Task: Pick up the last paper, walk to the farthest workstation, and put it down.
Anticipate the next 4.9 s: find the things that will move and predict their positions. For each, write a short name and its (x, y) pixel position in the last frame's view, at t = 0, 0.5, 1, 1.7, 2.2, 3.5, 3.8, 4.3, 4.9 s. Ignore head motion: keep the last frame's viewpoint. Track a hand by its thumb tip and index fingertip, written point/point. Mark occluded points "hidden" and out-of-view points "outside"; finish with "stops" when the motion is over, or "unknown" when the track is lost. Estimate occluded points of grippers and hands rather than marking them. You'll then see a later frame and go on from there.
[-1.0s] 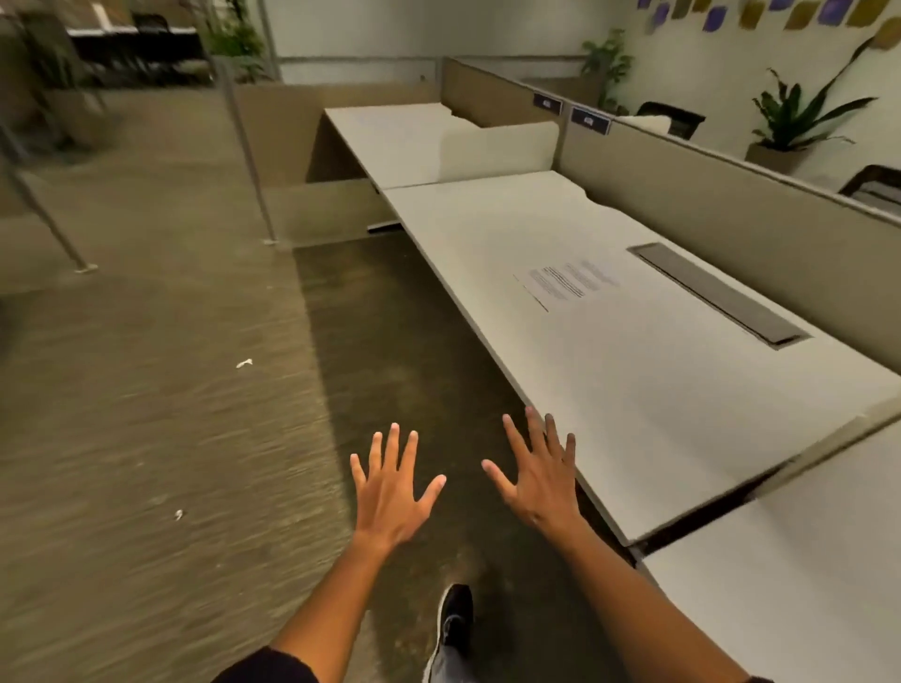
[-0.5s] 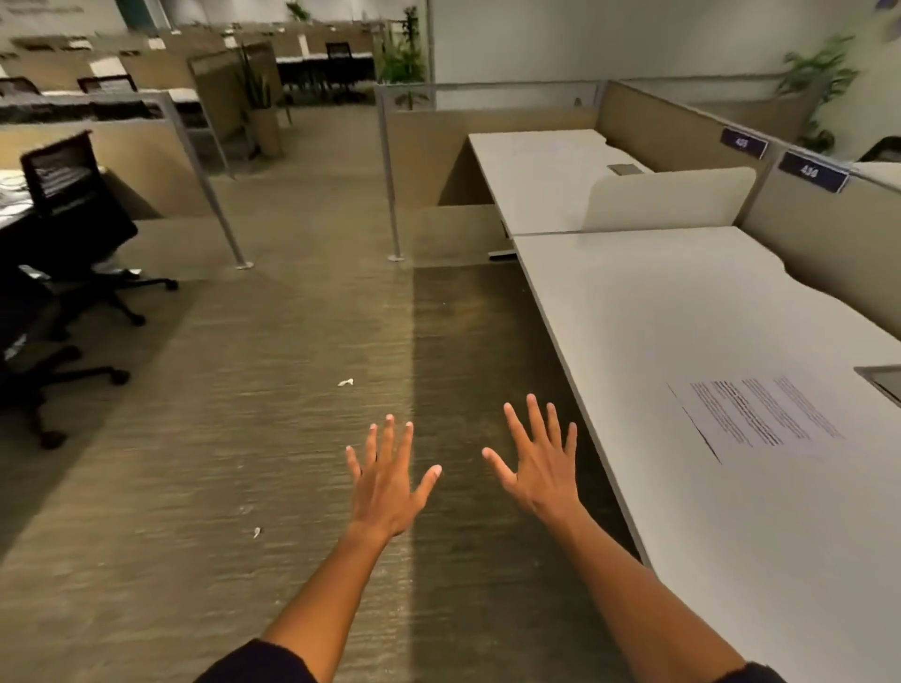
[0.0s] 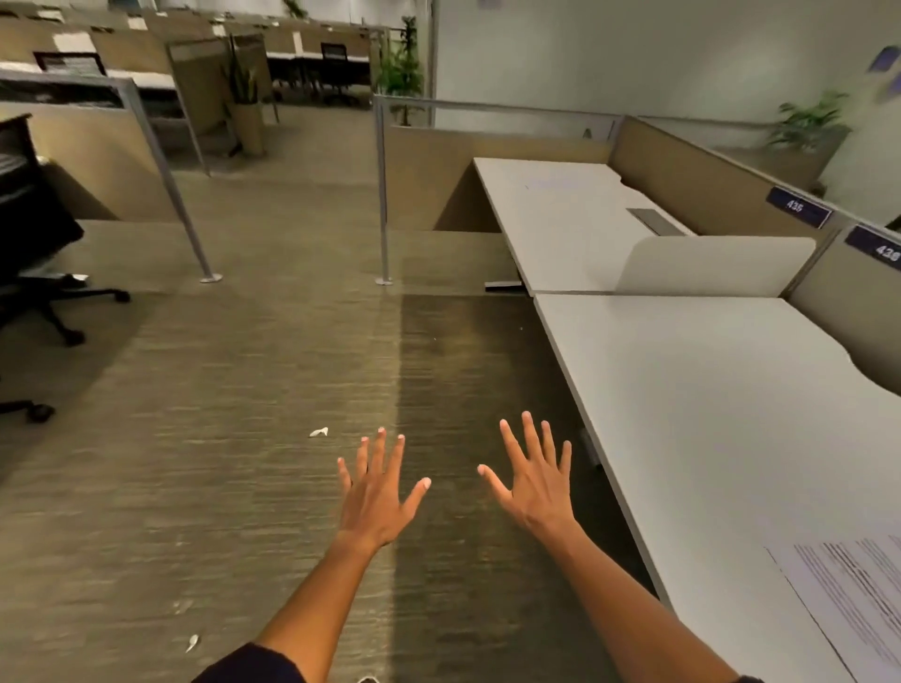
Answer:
left hand: (427, 480)/(399, 438) (403, 335)/(388, 311) (422, 248)/(411, 235) (443, 182)/(438, 173) (471, 174)/(468, 168) (526, 174)/(533, 170) stops
right hand: (484, 465)/(506, 421) (447, 325)/(468, 304) (458, 236)/(473, 224) (464, 177)/(479, 168) (491, 171)/(506, 166) (548, 176)/(566, 180) (550, 174)/(568, 181) (550, 158)/(563, 171) (549, 156)/(545, 170)

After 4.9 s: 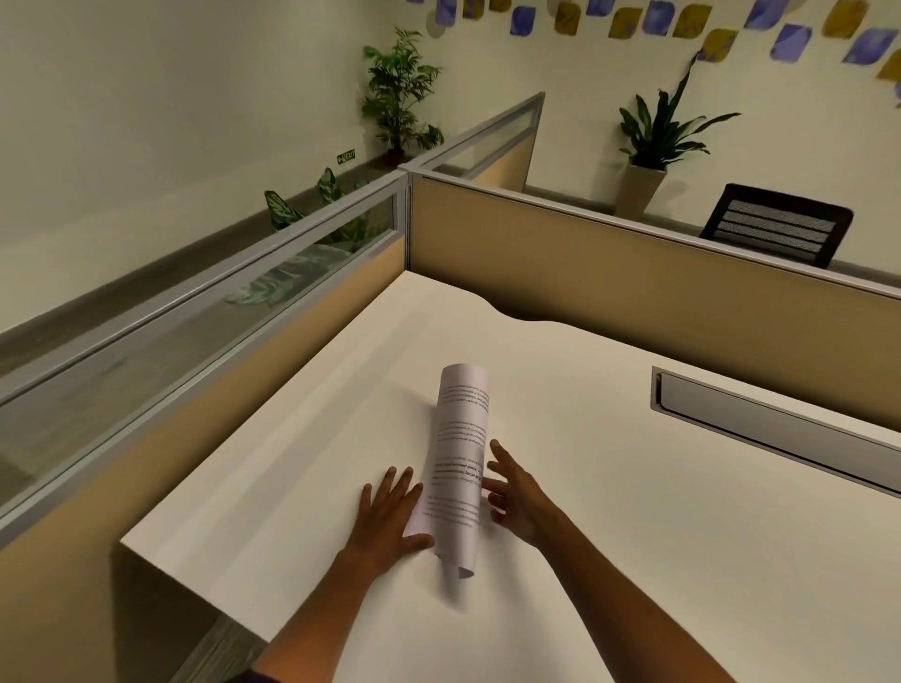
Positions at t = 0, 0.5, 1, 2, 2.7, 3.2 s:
printed sheet of paper: (462, 460) (508, 487) (592, 509) (688, 576) (682, 568) (687, 566)
left hand: (433, 532)/(418, 478) (482, 574)/(473, 519) (548, 551)/(518, 511) (624, 580)/(612, 551) (644, 614)/(620, 537) (645, 605)/(621, 535)
right hand: (491, 445)/(482, 468) (530, 499)/(537, 488) (638, 526)/(634, 520) (754, 623)/(782, 592) (720, 636)/(740, 589) (722, 632)/(743, 587)

